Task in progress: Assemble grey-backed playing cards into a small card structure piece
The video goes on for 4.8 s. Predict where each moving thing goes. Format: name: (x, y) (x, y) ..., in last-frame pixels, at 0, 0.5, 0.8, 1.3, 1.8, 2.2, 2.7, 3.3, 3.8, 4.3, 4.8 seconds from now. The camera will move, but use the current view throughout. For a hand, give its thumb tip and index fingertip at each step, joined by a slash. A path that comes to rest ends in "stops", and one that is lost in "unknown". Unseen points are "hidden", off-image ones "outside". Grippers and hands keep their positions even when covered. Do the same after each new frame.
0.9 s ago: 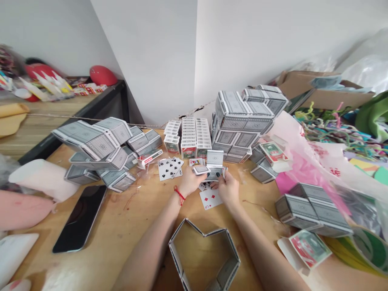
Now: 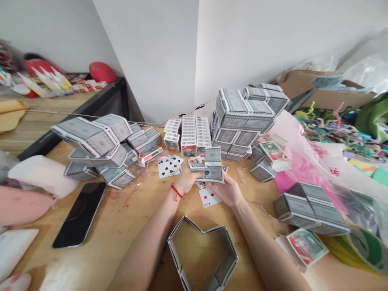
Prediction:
grey-backed folded card piece: (211, 167) (210, 168) (211, 169) (214, 170) (208, 166) (209, 167) (213, 169) (214, 170) (214, 170) (211, 173) (186, 156)
left hand: (207, 173)/(207, 163) (207, 174)/(207, 165) (209, 174)/(209, 167) (214, 178)/(214, 170) (206, 170)/(208, 163) (207, 173)/(209, 165) (213, 177)/(214, 169) (213, 177)/(214, 167) (213, 178)/(214, 169) (205, 179)/(210, 172) (183, 165)/(183, 160)
right hand: (220, 170)/(211, 165) (219, 170)/(210, 168) (220, 170)/(211, 170) (225, 172)/(219, 178) (219, 172)/(209, 172) (218, 174)/(212, 181) (221, 172)/(216, 177) (224, 171)/(217, 176) (224, 172)/(226, 189) (224, 172)/(224, 191) (197, 181)/(190, 175)

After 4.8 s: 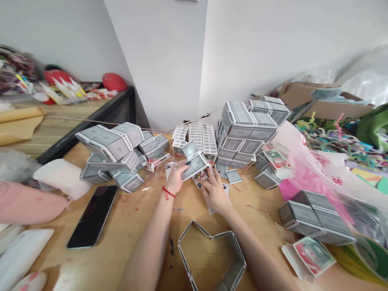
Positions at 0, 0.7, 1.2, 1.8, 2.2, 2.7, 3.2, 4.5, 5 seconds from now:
grey-backed folded card piece: (193, 162) (195, 163) (196, 162) (198, 164) (197, 164) (197, 165) (205, 170) (200, 184) (200, 185)
queen playing card: (201, 178) (216, 177) (216, 179) (212, 180) (214, 181) (214, 181) (225, 179) (219, 182) (219, 183)
left hand: (190, 170)/(191, 166) (193, 168)/(193, 164) (193, 167)/(193, 163) (195, 169)/(196, 164) (196, 171)/(195, 166) (196, 172)/(196, 167) (184, 169)/(200, 165) (200, 178)/(199, 172) (201, 179)/(199, 174)
right hand: (203, 186)/(197, 180) (221, 182)/(220, 183) (221, 183)/(221, 185) (219, 182)/(214, 179) (220, 183)/(213, 181) (220, 182)/(214, 181) (224, 179)/(222, 179) (218, 180)/(227, 195) (218, 182)/(227, 195)

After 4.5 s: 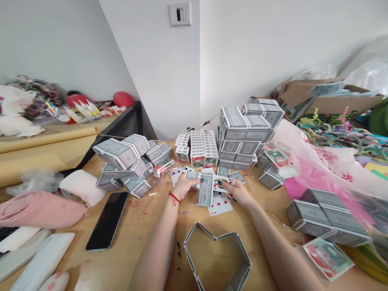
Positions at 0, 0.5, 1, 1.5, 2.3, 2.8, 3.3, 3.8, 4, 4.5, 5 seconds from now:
grey-backed folded card piece: (204, 187) (204, 187) (205, 188) (207, 189) (212, 191) (212, 191) (212, 187) (213, 189) stops
left hand: (203, 181)/(202, 175) (204, 182)/(202, 177) (205, 183)/(203, 177) (207, 183)/(206, 178) (212, 184)/(211, 178) (212, 184)/(210, 179) (204, 182)/(207, 177) (209, 182)/(210, 178) stops
right hand: (221, 182)/(230, 197) (221, 184)/(231, 196) (221, 183)/(229, 195) (221, 184)/(229, 196) (219, 185)/(227, 194) (218, 186)/(228, 194) (224, 179)/(226, 185) (221, 179)/(223, 183) stops

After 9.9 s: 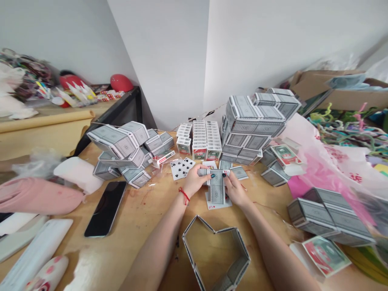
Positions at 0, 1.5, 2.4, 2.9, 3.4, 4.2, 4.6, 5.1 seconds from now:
grey-backed folded card piece: (216, 184) (217, 186) (216, 176) (213, 186) (214, 189) (217, 173) (220, 177) (220, 181)
queen playing card: (225, 174) (225, 175) (222, 163) (212, 169) hidden hidden hidden hidden
left hand: (212, 175)/(208, 170) (212, 176)/(208, 171) (208, 172)/(209, 167) (207, 173)/(211, 171) (210, 176)/(212, 173) (205, 168)/(203, 166) (209, 170)/(211, 169) (211, 175)/(211, 178)
right hand: (225, 176)/(220, 174) (223, 177)/(222, 178) (225, 178)/(226, 175) (221, 181)/(218, 174) (222, 182)/(218, 174) (222, 177)/(216, 175) (220, 179)/(219, 186) (217, 183)/(225, 190)

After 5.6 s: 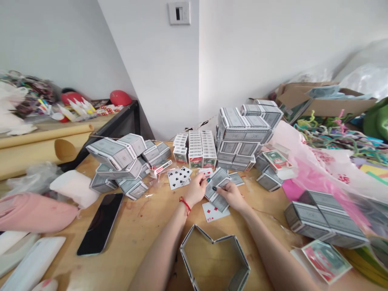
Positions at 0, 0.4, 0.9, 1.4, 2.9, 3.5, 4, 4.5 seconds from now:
grey-backed folded card piece: (218, 188) (218, 188) (217, 186) (219, 185) (215, 187) (217, 181) (202, 173) (198, 172)
left hand: (208, 181)/(205, 185) (209, 181)/(205, 187) (209, 182)/(211, 181) (206, 180)/(207, 185) (208, 178)/(207, 183) (210, 181)/(209, 172) (191, 169)/(192, 167) (190, 171)/(186, 164)
right hand: (213, 191)/(217, 194) (213, 191)/(214, 193) (214, 187)/(217, 188) (216, 185)/(214, 182) (213, 188)/(209, 187) (215, 183)/(214, 187) (219, 185)/(216, 184) (208, 198)/(208, 182)

